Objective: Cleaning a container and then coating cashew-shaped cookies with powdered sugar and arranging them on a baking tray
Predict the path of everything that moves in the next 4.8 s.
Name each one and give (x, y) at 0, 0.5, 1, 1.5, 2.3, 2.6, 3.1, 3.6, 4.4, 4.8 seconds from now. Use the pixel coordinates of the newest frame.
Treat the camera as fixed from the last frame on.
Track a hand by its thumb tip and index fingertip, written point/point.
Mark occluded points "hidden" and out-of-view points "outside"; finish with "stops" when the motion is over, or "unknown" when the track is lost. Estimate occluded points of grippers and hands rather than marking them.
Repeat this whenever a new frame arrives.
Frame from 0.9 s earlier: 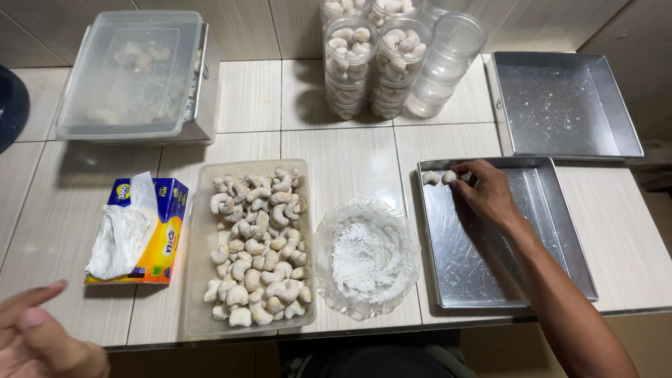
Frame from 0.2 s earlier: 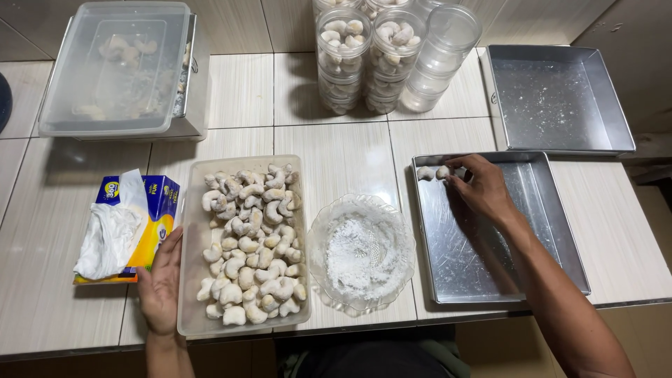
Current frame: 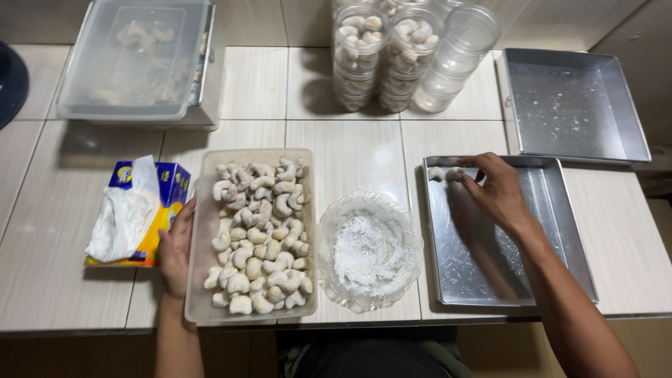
cashew-shaped cookie: hidden hidden hidden hidden hidden hidden (363, 226) (352, 246) (358, 252) (358, 252)
left hand: (155, 234)/(194, 199) (162, 166)/(215, 143) (182, 148)/(227, 140) stops
right hand: (458, 178)/(457, 164) (363, 240)/(359, 230) (311, 246)/(311, 238) (262, 233)/(260, 227) (247, 257)/(246, 249) (261, 245)/(257, 237) (365, 239)/(361, 229) (360, 255)/(352, 246) (367, 259)/(361, 251) (368, 260)/(361, 252)

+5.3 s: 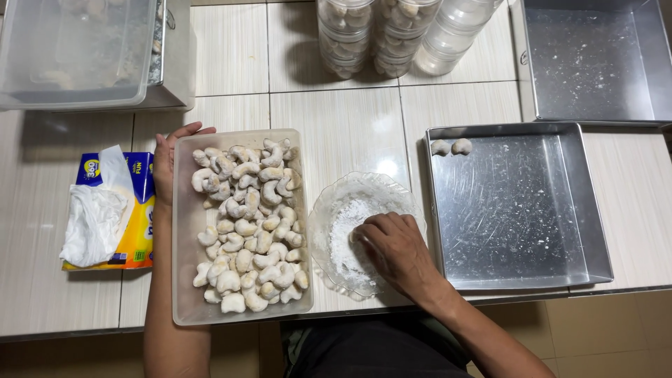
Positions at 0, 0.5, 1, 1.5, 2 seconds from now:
right hand: (364, 239)/(360, 235) (359, 245)/(355, 236) stops

